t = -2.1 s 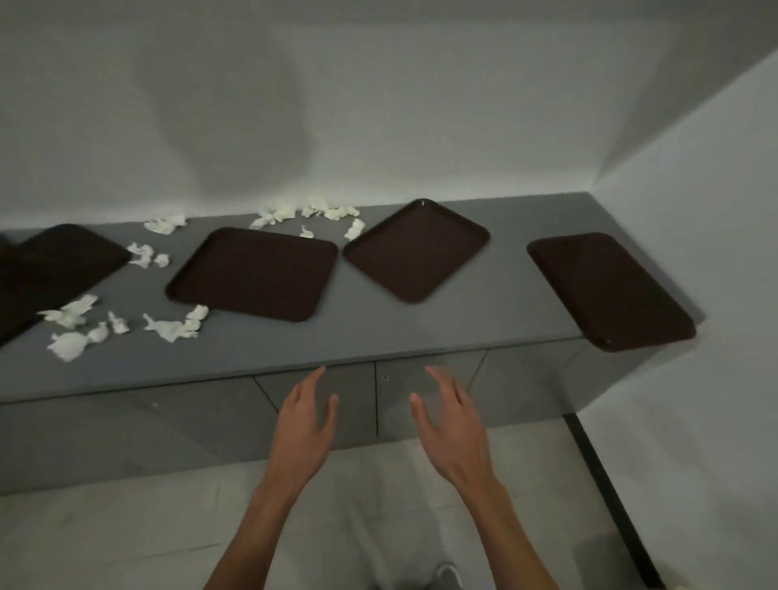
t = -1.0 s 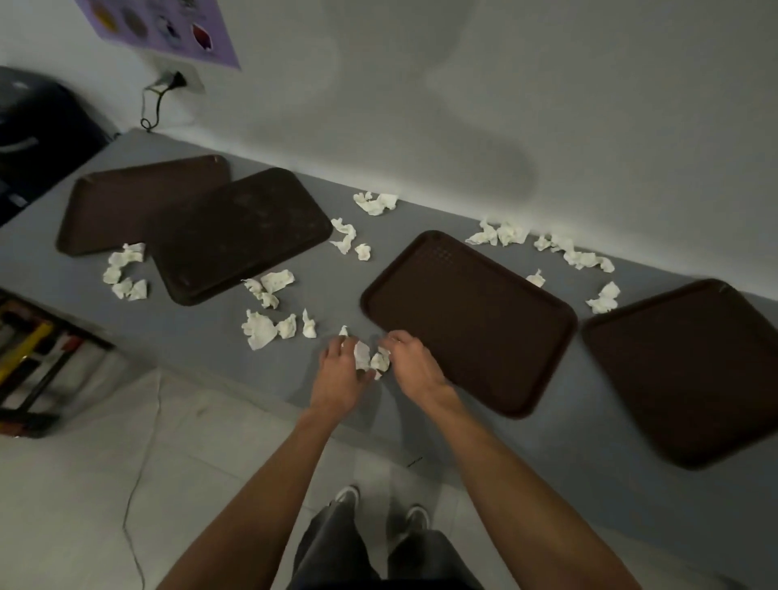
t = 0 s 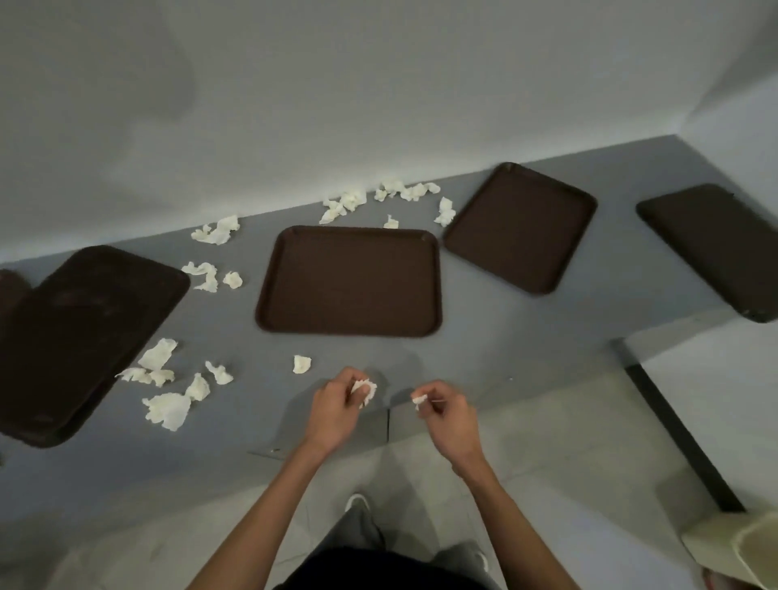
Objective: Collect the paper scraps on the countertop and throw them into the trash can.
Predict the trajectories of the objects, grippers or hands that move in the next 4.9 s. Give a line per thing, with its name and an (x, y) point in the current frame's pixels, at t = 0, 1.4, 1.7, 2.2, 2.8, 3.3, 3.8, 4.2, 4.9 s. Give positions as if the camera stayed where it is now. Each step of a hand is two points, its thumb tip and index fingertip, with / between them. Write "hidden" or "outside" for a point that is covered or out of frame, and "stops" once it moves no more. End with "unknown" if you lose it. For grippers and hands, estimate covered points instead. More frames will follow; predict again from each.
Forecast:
crumpled white paper scrap: (365, 391) outside outside (774, 562) hidden hidden hidden hidden hidden
crumpled white paper scrap: (419, 399) outside hidden hidden hidden hidden hidden hidden hidden
crumpled white paper scrap: (301, 364) (301, 364) (301, 364) (301, 364) (301, 364) (301, 364) (301, 364) (301, 364) (301, 385)
left hand: (367, 388)/(366, 387) outside outside outside (775, 503)/(762, 484) (680, 500)/(668, 471) (425, 519)/(414, 498) (280, 510)/(277, 490) (166, 411)/(154, 392)
right hand: (424, 409)/(415, 402) outside outside outside outside outside/(765, 492) (526, 489)/(507, 468) (355, 413)/(340, 396) (298, 398)/(294, 397)

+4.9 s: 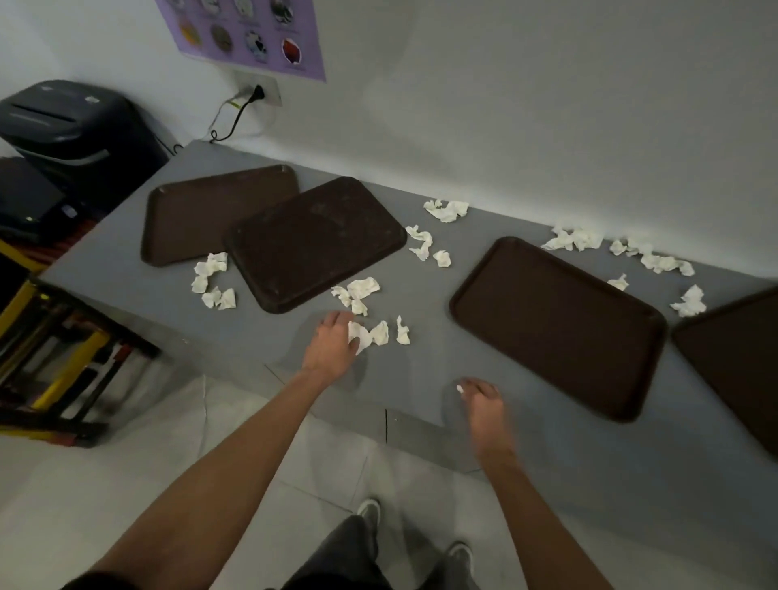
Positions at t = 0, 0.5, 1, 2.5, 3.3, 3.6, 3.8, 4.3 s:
crumpled white paper scrap: (461, 388) (479, 410) (612, 553) outside outside hidden hidden hidden
large crumpled white paper scrap: (359, 336) (347, 339) (504, 455) outside outside hidden hidden hidden
left hand: (353, 341)/(351, 320) (334, 347)/(341, 342) (520, 491)/(521, 472) outside outside outside outside outside
right hand: (457, 399)/(452, 394) (481, 416)/(479, 414) (615, 569)/(614, 557) outside outside outside outside outside

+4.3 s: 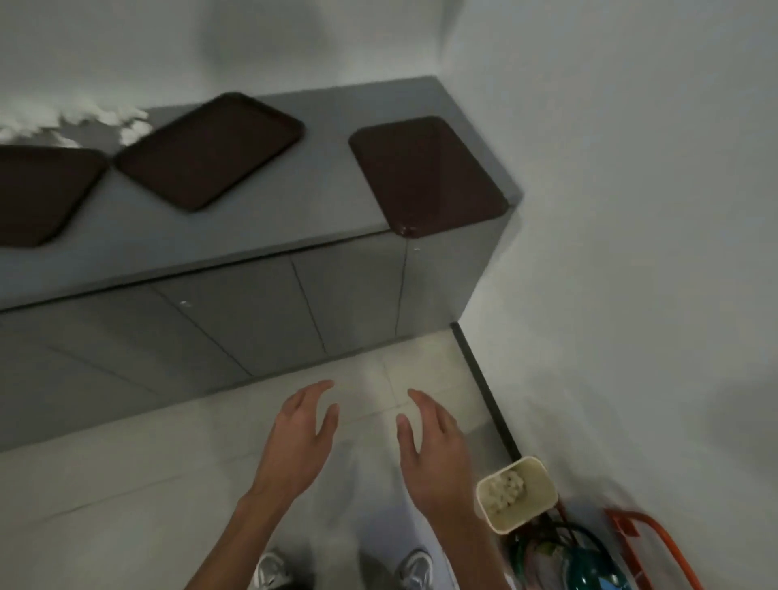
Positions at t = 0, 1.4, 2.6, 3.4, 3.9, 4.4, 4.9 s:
crumpled white paper scrap: outside outside outside (153, 381) (383, 423) (487, 471) (512, 482)
crumpled white paper scrap: outside outside outside (187, 434) (433, 480) (528, 503) hidden
left hand: (333, 407)/(331, 383) outside outside (147, 387)/(146, 389) (385, 429)/(388, 426) (492, 479)/(491, 471) (512, 498)/(504, 477)
right hand: (404, 416)/(410, 391) outside outside (192, 433)/(191, 429) (433, 479)/(435, 478) (522, 503)/(526, 502) (532, 500)/(538, 488)

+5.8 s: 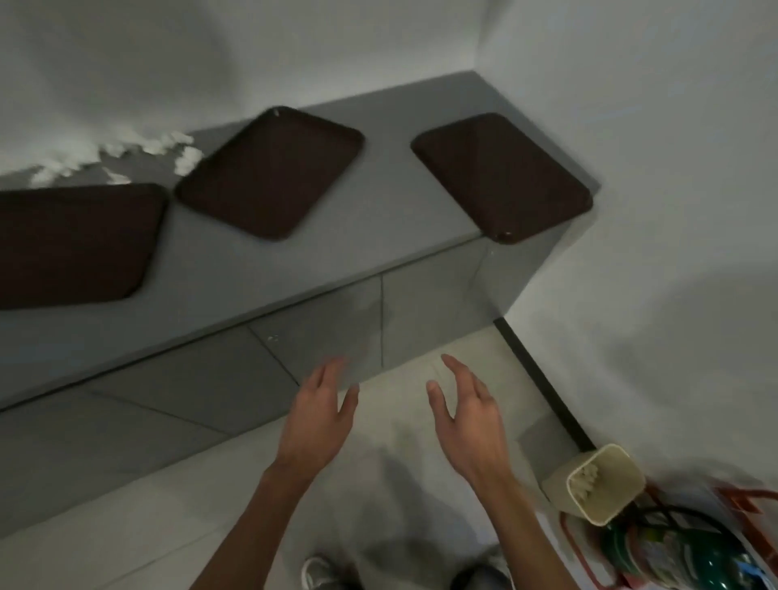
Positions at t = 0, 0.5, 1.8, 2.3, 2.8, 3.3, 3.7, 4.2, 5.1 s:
large crumpled white paper scrap: outside outside outside outside outside (162, 337) (383, 358) (568, 418) (614, 482)
small crumpled white paper scrap: outside outside outside outside outside (172, 425) (414, 473) (643, 543) (624, 504)
left hand: (353, 388)/(345, 358) outside outside outside outside (88, 362)/(94, 358) (344, 366)/(352, 364) (560, 412)/(571, 413) (621, 478)/(627, 481)
right hand: (434, 383)/(446, 357) outside/(33, 324) outside outside outside (162, 427)/(162, 416) (410, 470)/(411, 457) (629, 535)/(635, 525) (622, 502)/(621, 497)

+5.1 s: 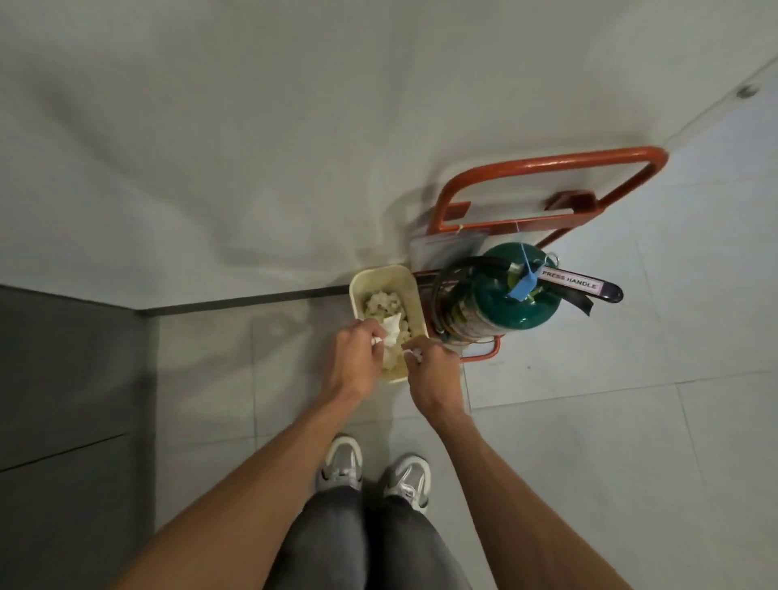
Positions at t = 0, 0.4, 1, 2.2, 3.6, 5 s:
left hand: (378, 346)/(384, 339) (380, 333)/(376, 310) outside unknown
right hand: (409, 358)/(405, 350) (404, 351)/(405, 335) outside/(126, 547) unknown

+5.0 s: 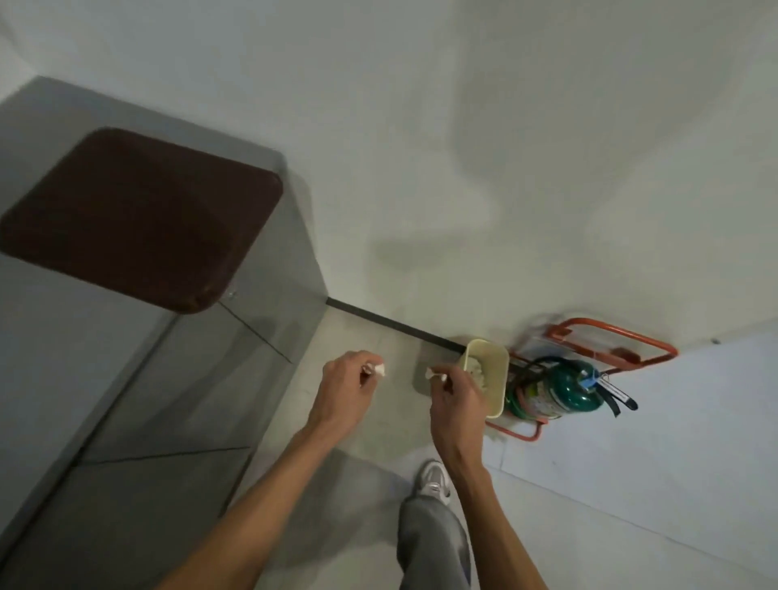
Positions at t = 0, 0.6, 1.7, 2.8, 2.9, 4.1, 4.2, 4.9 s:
small crumpled white paper scrap: (376, 369) (493, 375) hidden hidden hidden hidden hidden hidden
small crumpled white paper scrap: (434, 373) (513, 367) hidden hidden hidden hidden hidden hidden
small crumpled white paper scrap: outside outside outside outside outside outside outside (448, 339)
twisted white paper scrap: hidden hidden hidden outside outside outside outside (404, 349)
left hand: (377, 377)/(382, 364) (484, 388)/(484, 387) (104, 383)/(87, 354) outside outside outside outside (410, 344)/(414, 340)
right hand: (439, 380)/(431, 373) (507, 374)/(505, 372) (167, 340)/(179, 305) outside outside outside outside (453, 339)/(449, 337)

